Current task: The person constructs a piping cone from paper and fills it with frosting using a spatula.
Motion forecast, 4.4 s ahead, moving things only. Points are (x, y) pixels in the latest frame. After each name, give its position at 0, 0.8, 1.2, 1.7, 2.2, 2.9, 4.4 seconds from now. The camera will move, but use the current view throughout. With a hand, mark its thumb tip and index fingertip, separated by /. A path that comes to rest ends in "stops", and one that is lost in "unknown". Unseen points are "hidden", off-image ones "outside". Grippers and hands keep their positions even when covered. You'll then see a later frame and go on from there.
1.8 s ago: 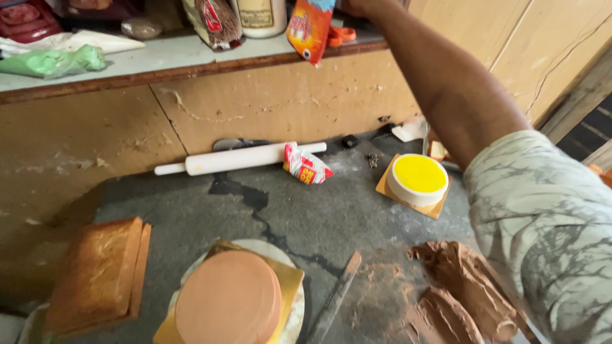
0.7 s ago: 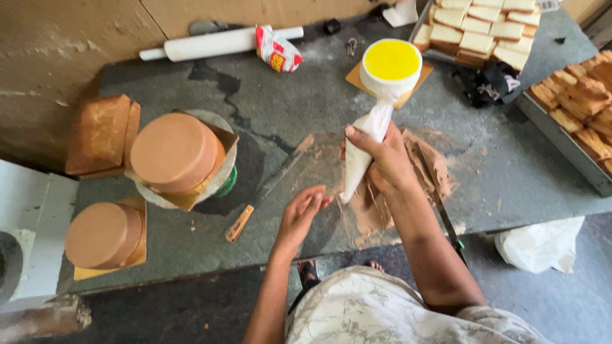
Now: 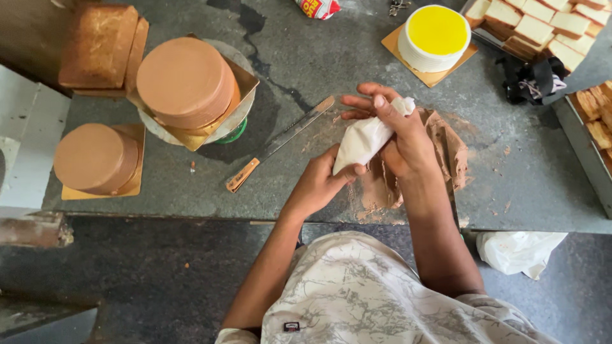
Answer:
full white piping bag: (366, 139) (400, 132) (446, 140) (463, 150) (453, 154) (359, 142) (315, 141)
left hand: (365, 168)/(357, 159) (348, 186)/(345, 145) (357, 237)/(355, 163) (363, 232)/(362, 167) (357, 218)/(347, 168) (301, 203)/(281, 177) (332, 125)/(306, 109)
right hand: (382, 100)/(365, 92) (474, 77)/(449, 111) (542, 85)/(515, 125) (563, 95)/(537, 133) (547, 103)/(517, 140) (368, 92)/(373, 104) (329, 161)/(323, 147)

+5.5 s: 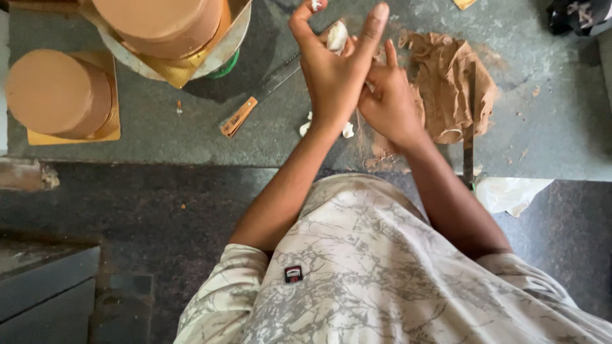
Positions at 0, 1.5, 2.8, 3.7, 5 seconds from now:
full white piping bag: (336, 40) (357, 25) (323, 29) (367, 2) (351, 20)
left hand: (381, 27)/(333, 6) (402, 15)/outside (376, 16)/(354, 16) (417, 17)/outside (388, 45)/(383, 6)
right hand: (357, 81)/(356, 79) (364, 61)/(362, 54) (344, 84)/(331, 72) (361, 75)/(356, 68) (358, 89)/(356, 90)

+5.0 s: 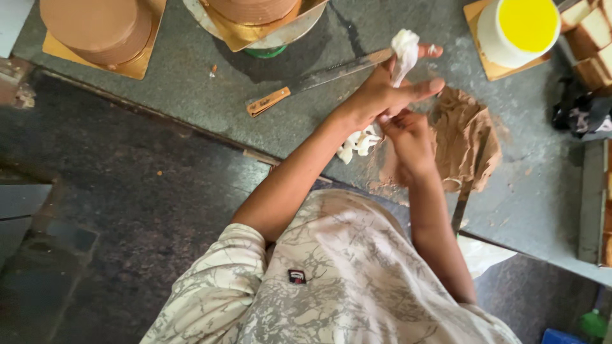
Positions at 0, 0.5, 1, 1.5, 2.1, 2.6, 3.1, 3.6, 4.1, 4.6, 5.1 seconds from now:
full white piping bag: (403, 57) (400, 43) (389, 46) (378, 50) (363, 56) (347, 47) (165, 139) hidden hidden hidden hidden
left hand: (435, 91)/(434, 57) (433, 71)/(404, 37) (436, 72)/(428, 47) (431, 70)/(424, 46) (419, 68)/(410, 54) (384, 66)/(374, 49) (201, 133)/(158, 128) (250, 141)/(220, 124) outside outside outside
right hand: (383, 119)/(380, 119) (388, 117)/(382, 110) (378, 112)/(373, 108) (372, 119)/(369, 108) (368, 117)/(367, 112) (371, 121)/(375, 103) (346, 163)/(363, 123) (334, 190)/(342, 151) (404, 51)/(431, 15) outside unknown

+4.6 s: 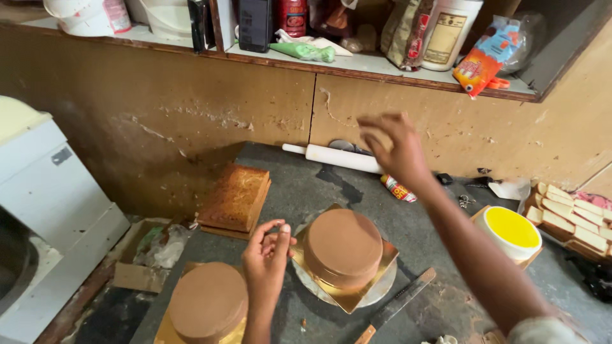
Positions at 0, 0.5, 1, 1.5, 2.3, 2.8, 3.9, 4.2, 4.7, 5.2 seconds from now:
crumpled white piping bag: (316, 44) (316, 44) (322, 45) (370, 111) (443, 323) outside outside (497, 323) (435, 332) (429, 311)
left hand: (287, 230)/(286, 222) (308, 195)/(310, 193) (298, 204)/(299, 204) (327, 198)/(309, 172) (465, 310)/(448, 325) outside/(498, 313) (568, 340)/(534, 311) (561, 322)/(521, 287) (472, 332)/(454, 324) (485, 334)/(440, 302)
right hand: (366, 139)/(364, 121) (345, 47)/(341, 36) (333, 50)/(330, 36) (394, 138)/(400, 126) (435, 337)/(442, 299) outside outside (484, 334)/outside outside outside

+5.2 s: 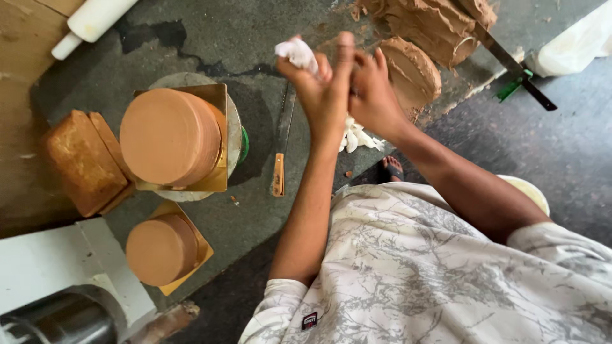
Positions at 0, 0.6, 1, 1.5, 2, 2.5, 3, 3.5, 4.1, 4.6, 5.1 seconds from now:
crumpled white piping bag: (301, 57) (297, 41) (362, 50) (322, 55) (315, 38) (317, 37) (326, 30) (328, 28) (258, 61) hidden hidden
left hand: (342, 43)/(305, 36) (335, 47)/(292, 33) (388, 74)/(375, 41) (352, 48)/(339, 42) (347, 49)/(313, 30) (328, 49)/(333, 26) (349, 50)/(347, 43) (350, 51)/(351, 52) (278, 53)/(285, 53) unknown
right hand: (345, 92)/(341, 89) (325, 78)/(327, 70) (343, 88)/(338, 82) (352, 99)/(346, 98) (347, 76)/(343, 81) (341, 82)/(340, 84) (356, 91)/(348, 88) (357, 92)/(349, 80) (357, 80)/(352, 73) (375, 151)/(361, 120) (377, 172)/(370, 138)

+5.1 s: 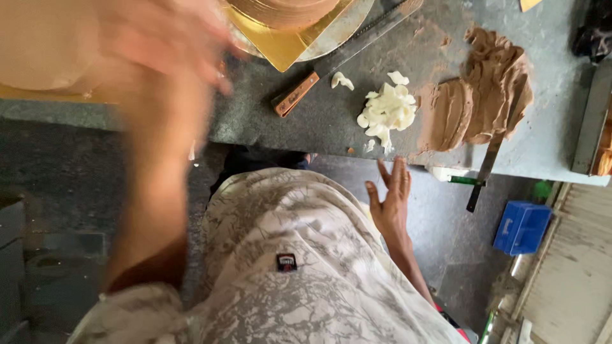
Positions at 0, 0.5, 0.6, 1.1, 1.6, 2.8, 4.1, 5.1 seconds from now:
long green-handled knife: (495, 143) (495, 143) (495, 143) (501, 133) hidden (456, 153) (474, 152) (477, 191)
right hand: (367, 183)/(398, 157) (466, 187)/(503, 182) (478, 183)/(520, 180) (480, 161)/(493, 148) (468, 140)/(471, 134) (417, 185)/(405, 168) (481, 173)/(460, 156) unknown

